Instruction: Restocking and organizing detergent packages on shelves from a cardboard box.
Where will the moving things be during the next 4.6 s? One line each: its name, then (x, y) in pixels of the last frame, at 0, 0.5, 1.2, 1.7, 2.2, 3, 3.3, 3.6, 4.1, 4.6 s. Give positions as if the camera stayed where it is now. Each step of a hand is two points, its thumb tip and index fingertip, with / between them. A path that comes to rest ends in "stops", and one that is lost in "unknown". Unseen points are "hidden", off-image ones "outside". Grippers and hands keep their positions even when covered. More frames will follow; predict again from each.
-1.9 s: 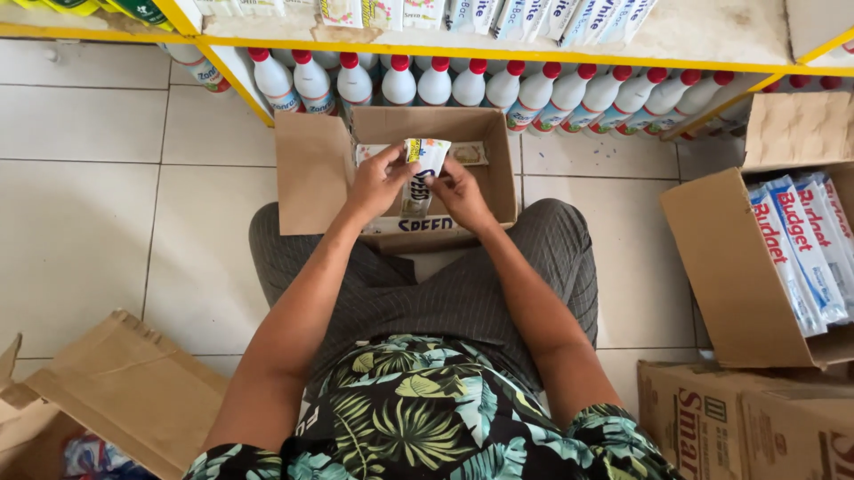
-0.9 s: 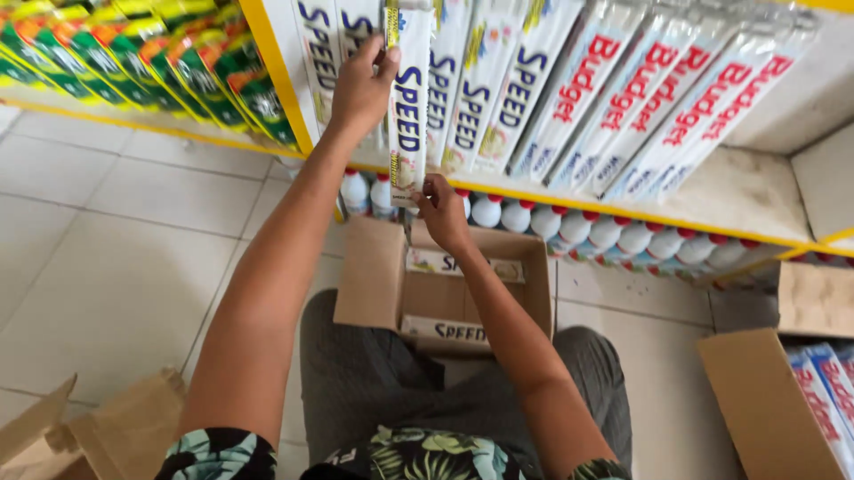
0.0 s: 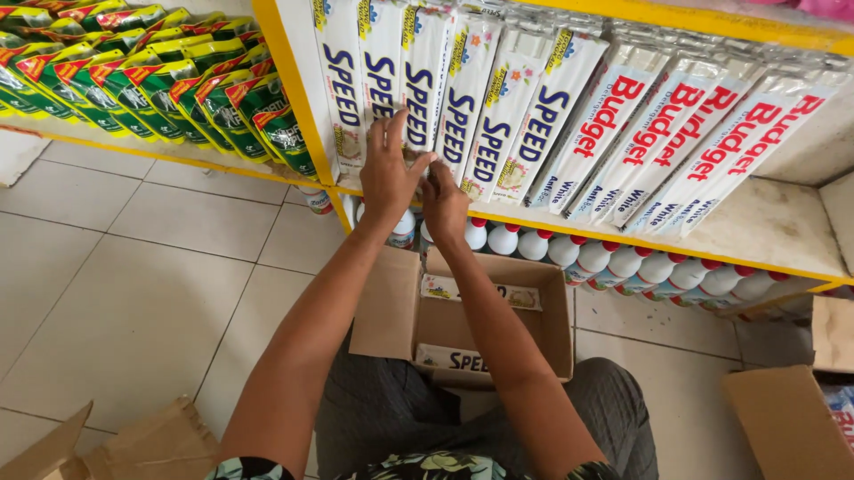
white Speed detergent bar pack: (483, 292) (483, 292) (483, 292) (483, 292) (481, 293) (476, 307) (494, 283) (505, 295) (516, 307) (517, 310)
left hand: (431, 155)/(402, 109) (431, 151)/(398, 110) (426, 227)/(423, 218) (440, 311)/(444, 296) (439, 316)/(430, 290) (445, 281)/(433, 276) (448, 243)/(447, 240) (496, 254)/(491, 254) (502, 268)/(495, 267) (508, 300)/(506, 282)
right hand: (426, 179)/(433, 160) (418, 178)/(429, 162) (438, 223)/(435, 214) (529, 310)/(525, 294) (521, 309)/(521, 285) (505, 352)/(508, 322) (505, 334)/(512, 309) (488, 322)/(493, 308) (523, 298)/(535, 283) (516, 296)/(514, 290)

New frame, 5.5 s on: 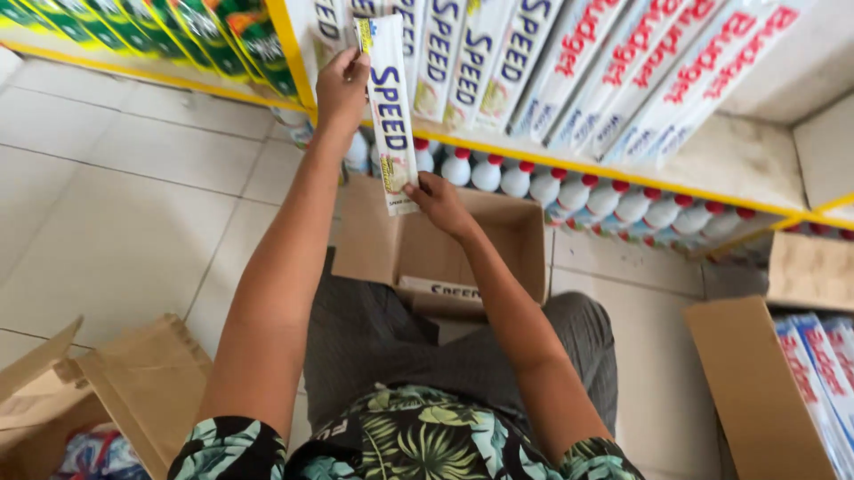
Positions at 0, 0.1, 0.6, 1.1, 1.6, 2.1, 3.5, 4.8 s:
white Speed detergent bar pack: (388, 113) (376, 93) (326, 14) (322, 15) (325, 17) (316, 10) stops
white Speed detergent bar pack: (447, 289) (447, 289) (447, 289) (447, 289) (447, 289) (447, 289) (451, 302) (478, 239)
left hand: (368, 54)/(365, 52) (350, 36)/(349, 26) (321, 64)/(314, 46) (334, 130)/(327, 113) (338, 136)/(324, 112) (349, 156)/(324, 119) (421, 305)/(420, 295) (486, 204)/(480, 203)
right hand: (405, 190)/(405, 191) (396, 170)/(399, 174) (355, 106)/(367, 108) (337, 101)/(349, 102) (338, 102)/(353, 91) (346, 111)/(344, 94) (475, 308)/(473, 298) (470, 274)/(465, 258)

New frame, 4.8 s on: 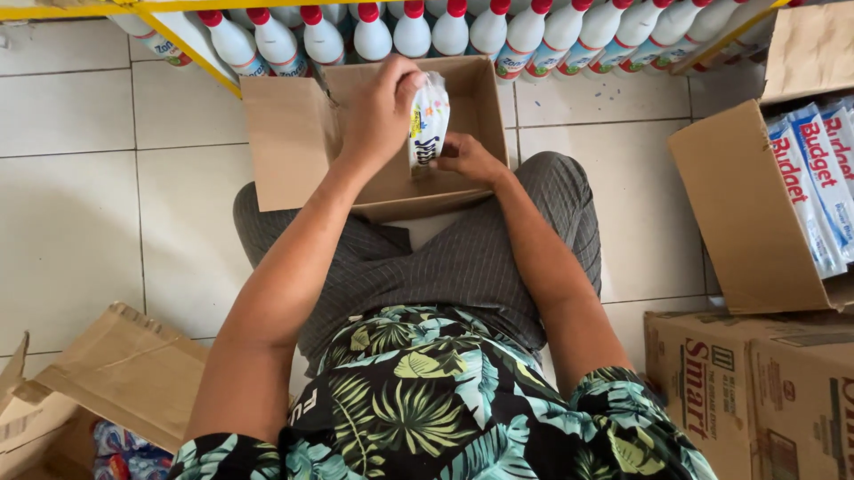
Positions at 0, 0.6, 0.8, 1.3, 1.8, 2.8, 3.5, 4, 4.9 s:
white Speed detergent bar pack: (427, 127) (425, 147) (429, 140) (401, 119) outside outside outside outside outside
small open cardboard box: (416, 139) (416, 139) (416, 139) (416, 139) (416, 139) (416, 139) (416, 139) (416, 139) (422, 113)
left hand: (423, 78)/(416, 78) (422, 114)/(415, 106) (413, 109)/(420, 98) (383, 83)/(386, 68) outside outside outside (255, 50)/(239, 28) (349, 127)/(313, 91)
right hand: (432, 166)/(422, 148) (423, 146)/(423, 103) (429, 134)/(427, 109) (427, 171)/(422, 158) (294, 63)/(315, 69) outside outside (272, 48)/(263, 28) (509, 123)/(517, 105)

